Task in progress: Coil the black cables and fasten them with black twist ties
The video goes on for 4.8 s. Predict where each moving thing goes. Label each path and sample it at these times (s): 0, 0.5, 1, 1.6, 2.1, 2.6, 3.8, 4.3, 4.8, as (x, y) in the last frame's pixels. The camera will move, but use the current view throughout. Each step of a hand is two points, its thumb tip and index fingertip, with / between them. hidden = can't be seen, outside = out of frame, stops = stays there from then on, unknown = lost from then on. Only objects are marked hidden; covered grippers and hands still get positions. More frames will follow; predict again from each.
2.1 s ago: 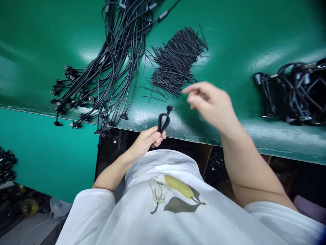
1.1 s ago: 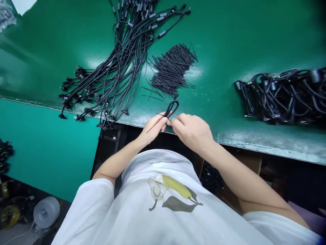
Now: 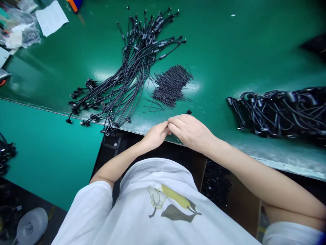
black cable: (176, 124) (167, 140) (176, 135) (176, 119) (168, 137) (173, 128) (176, 120) (248, 105) hidden
black twist tie: hidden hidden hidden (173, 122) (169, 138) (173, 128) hidden hidden hidden
left hand: (170, 128)/(171, 132) (175, 135)/(168, 141) (169, 135)/(174, 134) (171, 122)/(176, 119) (169, 120)/(175, 125) (170, 117)/(182, 129) (177, 127)/(183, 121) (140, 121)/(138, 109) (128, 118)/(129, 115)
right hand: (171, 127)/(170, 129) (172, 137)/(171, 139) (173, 137)/(175, 140) (172, 120)/(173, 128) (174, 138)/(172, 142) (177, 129)/(174, 130) (177, 126)/(175, 133) (239, 116)/(240, 108) (216, 116)/(210, 105)

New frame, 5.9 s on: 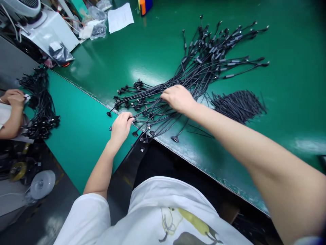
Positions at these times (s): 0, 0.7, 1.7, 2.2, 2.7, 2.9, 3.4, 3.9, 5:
black cable: (166, 97) (190, 36) (269, 162) (313, 152) (260, 193) (292, 199) (308, 179) (216, 137) (239, 168)
left hand: (132, 118)/(132, 118) (72, 119)/(83, 127) (237, 185)/(226, 186) (166, 116)/(166, 118) (227, 158)/(213, 159) (262, 190)/(249, 192) (277, 198)/(258, 200) (191, 122)/(210, 124) (252, 175)/(231, 179)
right hand: (163, 98)/(163, 100) outside (304, 161)/(278, 152) unknown

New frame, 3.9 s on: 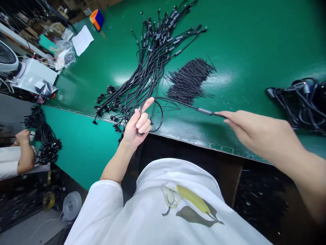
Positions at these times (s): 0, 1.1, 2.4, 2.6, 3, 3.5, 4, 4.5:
black cable: (162, 109) (178, 125) (184, 148) (185, 144) (191, 139) (193, 139) (159, 121) (167, 122)
black twist tie: hidden hidden hidden hidden hidden hidden (169, 109) (166, 127)
left hand: (135, 105)/(148, 101) (173, 124)/(174, 135) (196, 157)/(191, 157) (184, 135)/(194, 151) (191, 132)/(198, 144) (195, 141)/(198, 146) (161, 121)/(163, 127) (166, 125)/(173, 122)
right hand: (228, 121)/(218, 114) (185, 120)/(182, 120) (177, 123)/(177, 120) (191, 114)/(179, 120) (191, 113)/(196, 114) (199, 120)/(188, 123) (176, 112)/(177, 113) (173, 130)/(170, 129)

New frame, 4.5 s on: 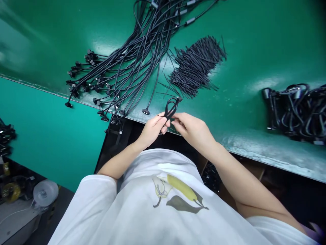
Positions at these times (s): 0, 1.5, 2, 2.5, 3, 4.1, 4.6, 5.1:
black cable: (170, 114) (177, 127) (175, 121) (176, 136) (181, 136) (222, 103) hidden hidden
left hand: (170, 117)/(175, 113) (173, 133)/(175, 120) (176, 122)/(180, 118) (176, 128)/(189, 127) (180, 126)/(190, 132) (176, 120)/(175, 104) (152, 100)/(153, 94) (131, 99)/(132, 94)
right hand: (174, 123)/(171, 120) (177, 138)/(179, 137) (180, 122)/(180, 129) (181, 135)/(182, 141) (181, 133)/(186, 140) (232, 116)/(227, 105) (321, 110)/outside (169, 91)/(165, 87)

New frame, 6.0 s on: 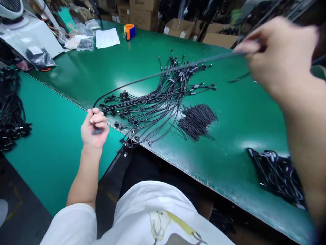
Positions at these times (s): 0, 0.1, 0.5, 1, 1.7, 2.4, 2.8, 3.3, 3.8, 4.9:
black cable: (173, 69) (169, 82) (200, 153) (180, 143) (198, 164) (193, 172) (198, 194) (198, 186) (200, 182) (192, 159)
left hand: (93, 105)/(99, 114) (98, 108)/(104, 112) (188, 162)/(190, 166) (162, 135)/(172, 142) (199, 155)/(196, 162) (194, 189)/(188, 170) (198, 186)/(195, 196) (201, 181)/(201, 192) (197, 183)/(191, 187) (197, 164)/(191, 170)
right hand: (240, 45)/(237, 44) (208, 102)/(211, 91) (215, 152)/(215, 146) (231, 165)/(220, 156) (210, 158)/(197, 159) (212, 179)/(198, 163) (212, 163)/(195, 167) (213, 159)/(204, 163) (218, 160)/(209, 170) (216, 135)/(220, 141)

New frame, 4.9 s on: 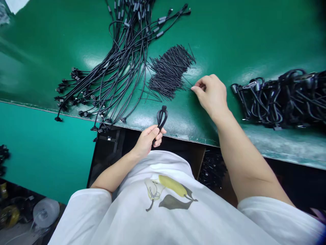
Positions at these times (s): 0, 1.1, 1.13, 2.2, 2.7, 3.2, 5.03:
black cable: (160, 122) (169, 123) (169, 123) (163, 115) (156, 134) (160, 139) hidden
black twist tie: (187, 82) (161, 128) (161, 128) (161, 119) hidden hidden hidden
left hand: (163, 127)/(164, 133) (163, 131)/(165, 118) (163, 131)/(165, 118) (158, 120)/(163, 114) (155, 129)/(166, 132) (155, 126)/(168, 136) (132, 114)/(135, 115)
right hand: (190, 84)/(195, 88) (166, 135)/(166, 135) (166, 135)/(165, 136) (161, 120)/(165, 127) (161, 133)/(166, 139) (161, 132)/(168, 139) unknown

